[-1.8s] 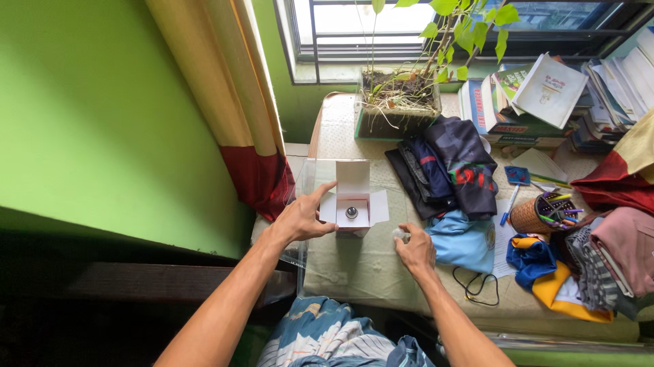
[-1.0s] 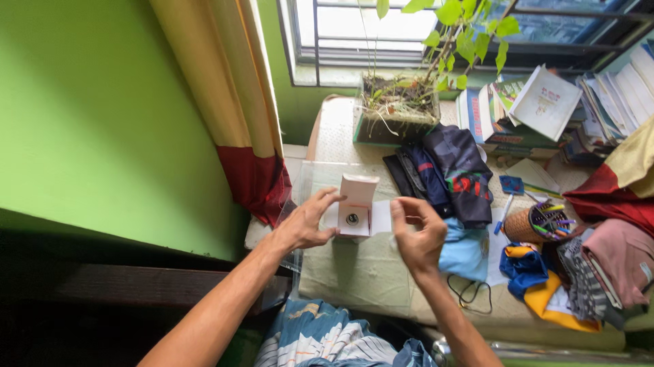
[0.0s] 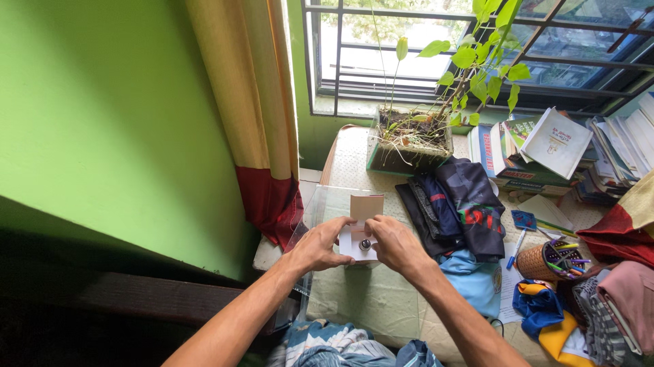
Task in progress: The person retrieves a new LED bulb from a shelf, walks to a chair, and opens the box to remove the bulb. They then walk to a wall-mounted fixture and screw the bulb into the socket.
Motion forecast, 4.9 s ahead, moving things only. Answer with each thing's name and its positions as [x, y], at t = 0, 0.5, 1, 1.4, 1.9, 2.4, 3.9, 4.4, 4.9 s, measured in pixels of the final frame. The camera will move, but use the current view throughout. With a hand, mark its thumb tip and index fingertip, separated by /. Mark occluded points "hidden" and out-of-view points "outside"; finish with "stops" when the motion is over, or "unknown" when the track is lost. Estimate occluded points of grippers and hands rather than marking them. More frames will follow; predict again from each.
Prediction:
small cardboard bulb box: [363, 239] [365, 240] [366, 242] [365, 241] [365, 242] [364, 249] [363, 208] stops
white cardboard insert with hole: [363, 246] [365, 248] [363, 249] [370, 243] [367, 236] [384, 220] [411, 242] [417, 242] [416, 236]
left hand: [351, 263]/[353, 220] [353, 263]/[355, 220] [353, 264]/[357, 221] [354, 264]/[355, 222] [353, 265]/[353, 224] [355, 261]/[351, 217] [406, 254]/[402, 213] [410, 251]/[409, 213] [405, 242]/[408, 209]
right hand: [376, 247]/[371, 234] [378, 259]/[377, 237] [376, 262]/[377, 239] [378, 254]/[376, 239] [381, 239]/[383, 236] [401, 224]/[401, 217] [421, 250]/[422, 228] [423, 244]/[424, 224] [422, 239]/[424, 220]

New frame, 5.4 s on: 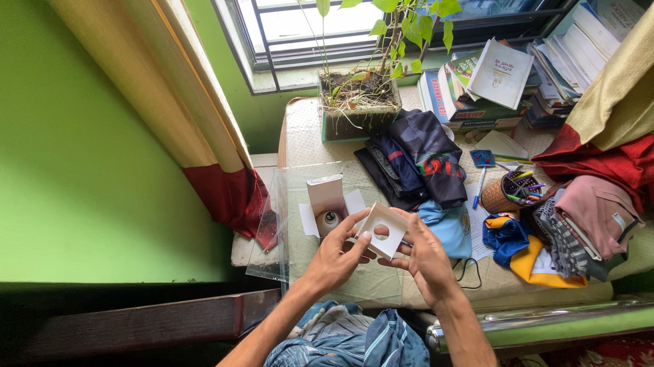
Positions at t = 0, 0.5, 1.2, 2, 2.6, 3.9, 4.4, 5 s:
small cardboard bulb box: [330, 212] [330, 212] [330, 212] [330, 212] [330, 212] [330, 212] [330, 212] [331, 225]
white cardboard insert with hole: [382, 230] [386, 235] [381, 204] [375, 204] [375, 204] [374, 201] [377, 211] [377, 211]
small translucent plastic cap: [388, 269] [388, 269] [388, 269] [388, 269] [383, 229] hidden hidden hidden
left hand: [369, 236]/[371, 210] [366, 238]/[373, 216] [261, 241]/[260, 223] [267, 243]/[268, 231] [268, 241]/[269, 230] [270, 244]/[270, 233] [279, 238]/[279, 222] [319, 239]/[322, 211]
right hand: [414, 219]/[391, 213] [415, 229]/[384, 232] [370, 217]/[392, 191] [373, 232]/[395, 218] [378, 232]/[386, 225] [374, 210]/[383, 190] [395, 217]/[404, 207] [337, 235]/[334, 226]

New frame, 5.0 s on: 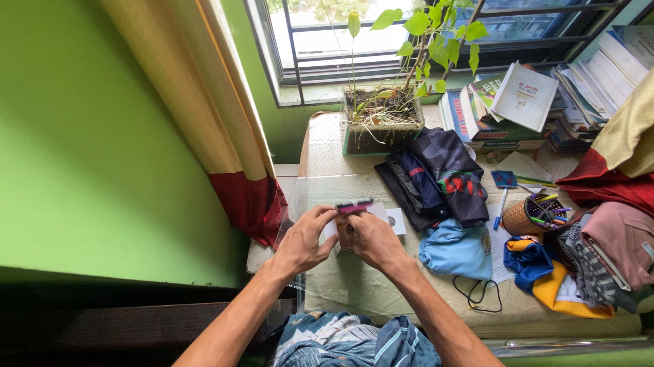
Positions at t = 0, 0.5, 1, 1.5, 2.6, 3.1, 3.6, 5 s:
small cardboard bulb box: [349, 226] [352, 229] [352, 233] [351, 232] [342, 199] stops
pink warranty card: hidden hidden [350, 228] [343, 225] [347, 216] [345, 215] [342, 210] [332, 214]
left hand: [336, 239]/[340, 212] [341, 246]/[339, 210] [343, 252]/[339, 214] [339, 245]/[337, 208] [346, 246]/[339, 199] [347, 244]/[343, 204] [347, 243]/[343, 201] [353, 247]/[342, 197]
right hand: [352, 236]/[350, 227] [365, 224]/[363, 214] [368, 232]/[376, 213] [373, 223]/[372, 221] [385, 222]/[380, 211] [394, 221]/[391, 209] [394, 228]/[395, 208] [372, 220]/[372, 208]

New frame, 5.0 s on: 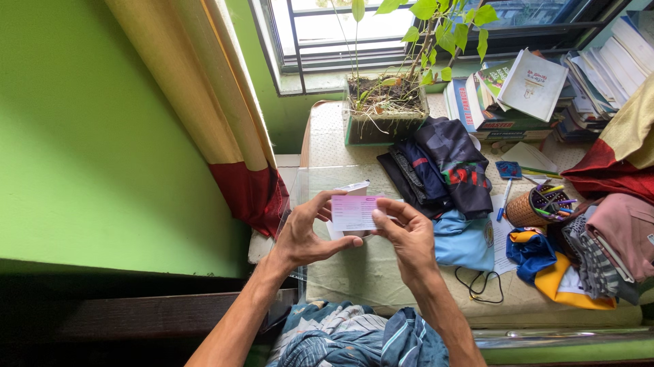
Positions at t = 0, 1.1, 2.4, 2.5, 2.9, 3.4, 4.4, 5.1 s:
small cardboard bulb box: [352, 192] [352, 192] [353, 218] [354, 217] [349, 216] [348, 215] [352, 217] [353, 207]
white LED bulb: [354, 230] [354, 230] [351, 228] [354, 227] [361, 225] [361, 228] [423, 244] [419, 240]
pink warranty card: [357, 213] [413, 242] [400, 265] stops
left hand: [359, 243]/[348, 192] [343, 220]/[341, 202] [348, 251]/[341, 221] [348, 250]/[340, 218] [351, 250]/[339, 208] [353, 247]/[343, 196] [348, 251]/[339, 197] [350, 236]/[344, 199]
right hand: [377, 216]/[377, 204] [428, 246]/[426, 234] [352, 229]/[351, 223] [356, 230]/[349, 222] [373, 224]/[369, 207] [376, 240]/[374, 218] [461, 217]/[453, 210] [433, 219]/[404, 224]

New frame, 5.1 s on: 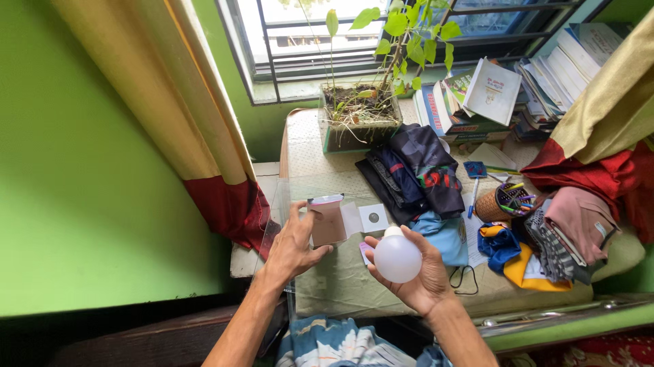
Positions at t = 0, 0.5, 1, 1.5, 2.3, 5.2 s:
white LED bulb: [396, 256] [403, 254] [430, 251] [381, 247] [353, 234] hidden
left hand: [328, 251]/[318, 214] [334, 242]/[321, 206] [336, 243]/[318, 214] [309, 257]/[291, 234] [321, 276]/[314, 260] unknown
right hand: [407, 226]/[380, 233] [412, 232]/[394, 231] [445, 238]/[426, 238] [384, 242]/[385, 239] [348, 245]/[371, 230] unknown

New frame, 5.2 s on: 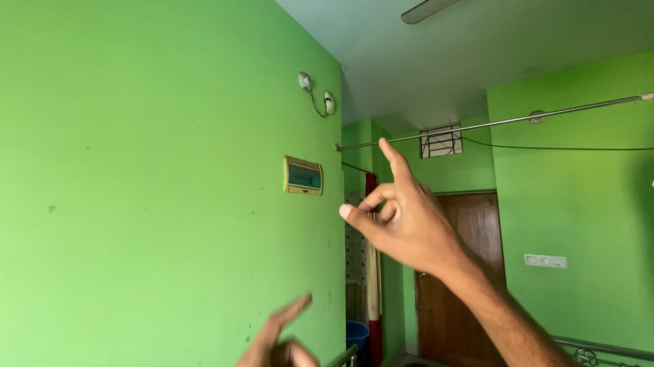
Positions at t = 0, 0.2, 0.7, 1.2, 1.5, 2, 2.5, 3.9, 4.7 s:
left hand: [317, 347]/[301, 285] [327, 319]/[306, 245] [322, 342]/[290, 258] outside outside unknown
right hand: [350, 215]/[393, 141] [354, 202]/[382, 131] [373, 205]/[378, 135] [297, 320]/[281, 305] outside unknown

